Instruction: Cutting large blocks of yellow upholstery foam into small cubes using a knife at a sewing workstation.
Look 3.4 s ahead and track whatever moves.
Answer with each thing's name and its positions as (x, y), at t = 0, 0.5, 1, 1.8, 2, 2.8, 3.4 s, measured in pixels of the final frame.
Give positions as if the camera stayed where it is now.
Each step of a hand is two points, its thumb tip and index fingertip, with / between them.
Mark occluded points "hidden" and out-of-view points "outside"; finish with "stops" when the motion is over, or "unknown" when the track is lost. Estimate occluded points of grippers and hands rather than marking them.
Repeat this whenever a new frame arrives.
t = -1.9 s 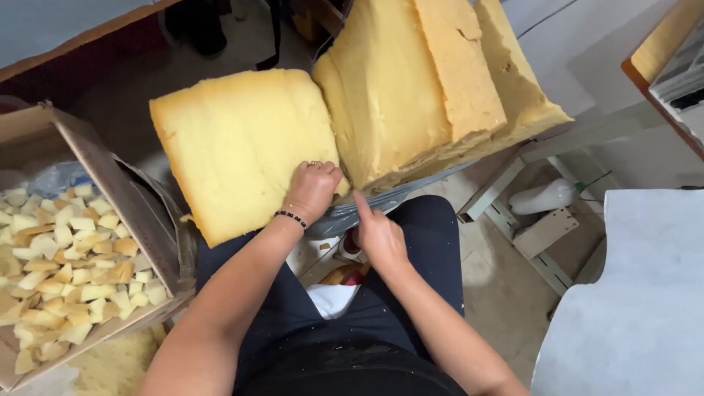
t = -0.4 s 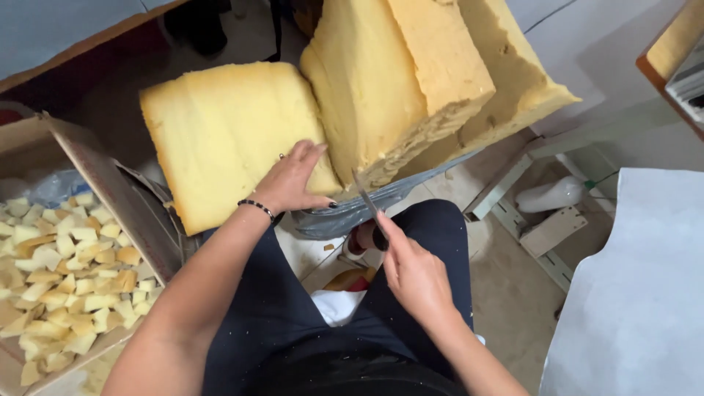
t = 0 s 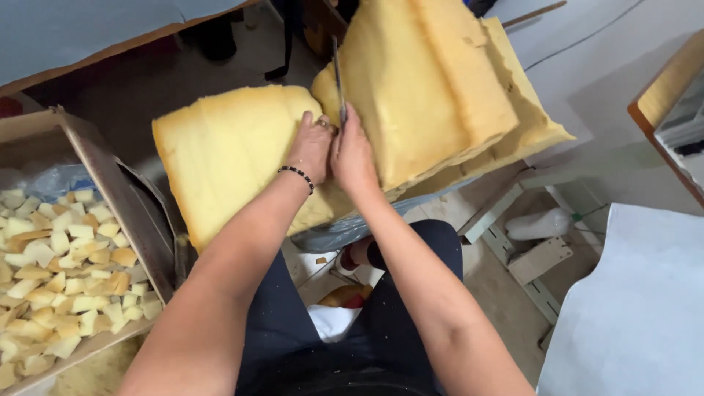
knife: (340, 97) (372, 103) (355, 102) (337, 99) (356, 86) (413, 89) hidden
yellow foam slab: (236, 160) (294, 167) (305, 143) (323, 207) (325, 196) (296, 156) (192, 120)
large yellow foam block: (424, 88) (456, 91) (455, 80) (470, 111) (474, 101) (487, 92) (437, 94)
left hand: (331, 147)/(335, 148) (367, 162)/(361, 150) (343, 104)/(290, 72) (358, 156)/(336, 152) (364, 150)/(344, 153) (287, 148)/(265, 148) (188, 102)/(127, 102)
right hand: (342, 132)/(347, 100) (379, 132)/(391, 122) (365, 125)/(369, 126) (359, 118)/(362, 116) (365, 103)/(374, 101) (418, 109)/(420, 112) (412, 150)/(416, 147)

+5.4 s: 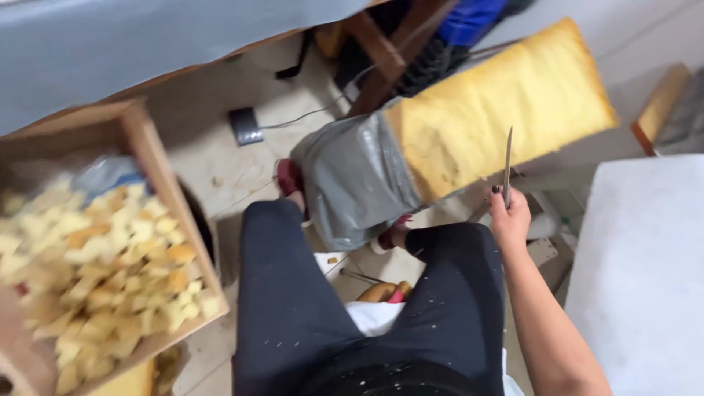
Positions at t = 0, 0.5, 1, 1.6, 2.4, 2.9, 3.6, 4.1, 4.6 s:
knife: (507, 178) (593, 125) (575, 91) (604, 194) (579, 197) (571, 189) (544, 102) (466, 83) (463, 98)
large yellow foam block: (495, 110) (486, 106) (478, 89) (466, 122) (461, 160) (447, 176) (448, 178) (460, 200) (464, 208)
gray plastic bag: (352, 181) (352, 181) (340, 182) (353, 227) (393, 288) stops
thin yellow foam sheet: (485, 83) (485, 83) (528, 149) (587, 129) outside stops
right hand: (494, 190)/(491, 195) (551, 123)/(595, 138) (535, 101)/(552, 107) (566, 190)/(581, 183) (556, 211)/(560, 184) (546, 225)/(553, 191) (588, 138)/(563, 116) (517, 101)/(492, 98) (512, 111)/(490, 106)

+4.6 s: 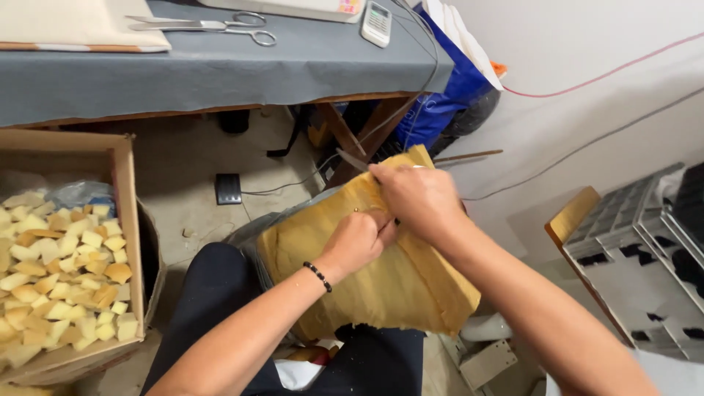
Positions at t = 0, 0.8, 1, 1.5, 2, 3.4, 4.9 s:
knife: (362, 166) (394, 198) (401, 203) (421, 217) (415, 217) (401, 216) (408, 243)
large yellow foam block: (368, 259) (361, 236) (368, 241) (369, 227) (368, 227) (356, 199) (365, 186)
left hand: (394, 220)/(381, 236) (389, 204)/(370, 221) (386, 202)/(365, 219) (386, 195)/(364, 217) (376, 182)/(357, 204) (380, 208)/(357, 230) (374, 175)/(348, 201)
right hand: (395, 180)/(382, 175) (419, 215)/(394, 190) (422, 219)/(397, 193) (479, 269)/(435, 233) (469, 266)/(429, 233) (435, 249)/(413, 227) (432, 288)/(419, 262)

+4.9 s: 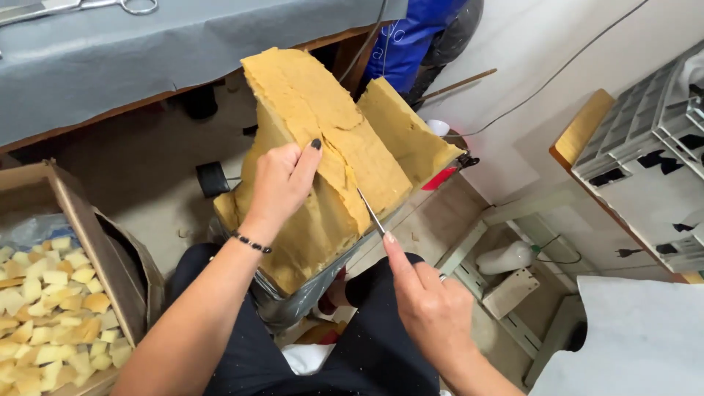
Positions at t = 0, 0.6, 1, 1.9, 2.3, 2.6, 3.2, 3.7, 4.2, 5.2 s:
knife: (376, 221) (369, 207) (367, 224) (355, 207) (354, 229) (378, 257) (363, 205) (375, 261) (438, 172) (409, 140)
large yellow foam block: (313, 165) (315, 162) (302, 149) (299, 149) (309, 157) (310, 173) (309, 176) (317, 174) (315, 184) (343, 206)
left hand: (322, 149)/(298, 187) (343, 207)/(334, 234) (325, 199)/(311, 228) (332, 199)/(315, 229) (334, 170)/(282, 197) (321, 196)/(289, 218) (335, 199)/(328, 223) (328, 195)/(314, 216) (341, 221)/(326, 239) (341, 203)/(336, 216)
right hand: (413, 266)/(390, 241) (393, 260)/(380, 229) (391, 267)/(379, 238) (374, 249)/(361, 216) (373, 264)/(359, 237) (402, 303)/(392, 275) (388, 246)/(372, 220) (396, 302)/(381, 274) (415, 212)/(428, 182) (428, 188)/(419, 142)

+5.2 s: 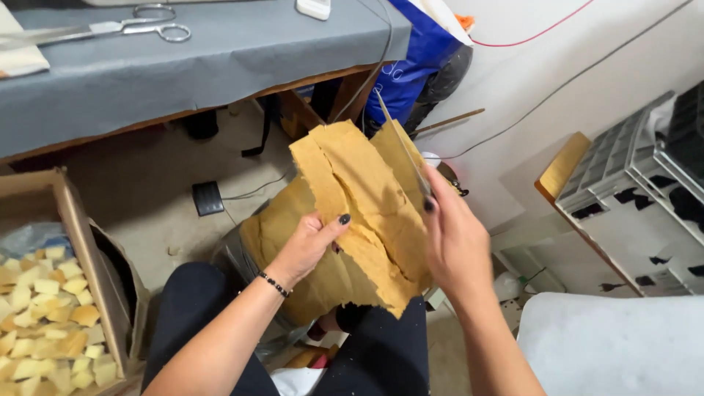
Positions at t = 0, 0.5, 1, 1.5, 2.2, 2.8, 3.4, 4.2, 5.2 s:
knife: (414, 165) (372, 213) (364, 197) (396, 283) (371, 117) (360, 131) (351, 185) (416, 271) (382, 115)
large yellow foam block: (347, 225) (345, 217) (346, 213) (346, 209) (368, 250) (354, 247) (343, 239) (360, 248) (353, 228)
left hand: (345, 223)/(339, 235) (356, 207)/(336, 228) (362, 215)/(352, 238) (348, 200)/(324, 220) (378, 231)/(354, 258) (345, 188)/(340, 211) (347, 197)/(352, 200) (341, 187)/(327, 210) (329, 183)/(325, 196)
right hand: (430, 209)/(423, 167) (421, 262)/(393, 230) (405, 244)/(376, 204) (433, 325)/(405, 286) (358, 156)/(377, 118) (348, 175)/(364, 136) (399, 224)/(370, 187) (476, 332)/(430, 280) (357, 161)/(382, 137)

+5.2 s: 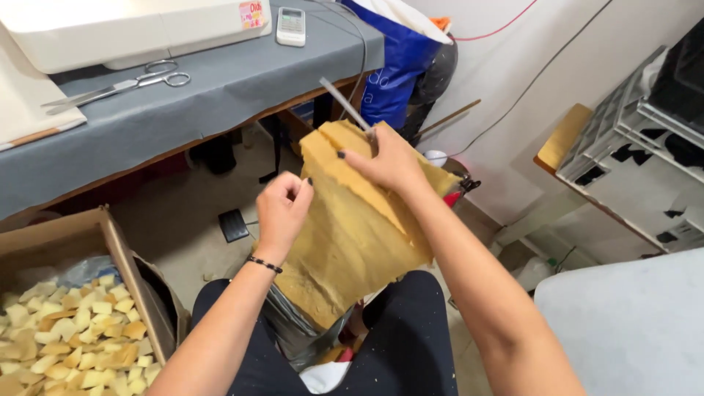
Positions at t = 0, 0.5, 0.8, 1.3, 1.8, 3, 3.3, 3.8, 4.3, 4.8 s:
knife: (355, 116) (341, 132) (321, 132) (325, 138) (303, 142) (320, 137) (337, 157) (374, 143) (378, 133) (380, 109)
large yellow foam block: (347, 220) (341, 220) (339, 212) (335, 210) (318, 218) (340, 239) (344, 240) (364, 242) (361, 233) (368, 203)
left hand: (317, 182)/(315, 193) (368, 207)/(370, 198) (351, 206)/(346, 214) (360, 239)/(355, 248) (307, 265)/(314, 290) (309, 173)/(303, 157) (320, 197)/(307, 197) (370, 235)/(367, 247) (348, 289)/(338, 301) (312, 222)/(309, 239)
right hand: (338, 158)/(361, 136) (332, 158)/(352, 147) (318, 153)/(345, 150) (333, 150)/(352, 161) (322, 152)/(336, 174) (311, 144)/(326, 151) (304, 159)/(327, 157) (372, 147)/(395, 166) (380, 139)/(393, 163) (368, 106)/(385, 119)

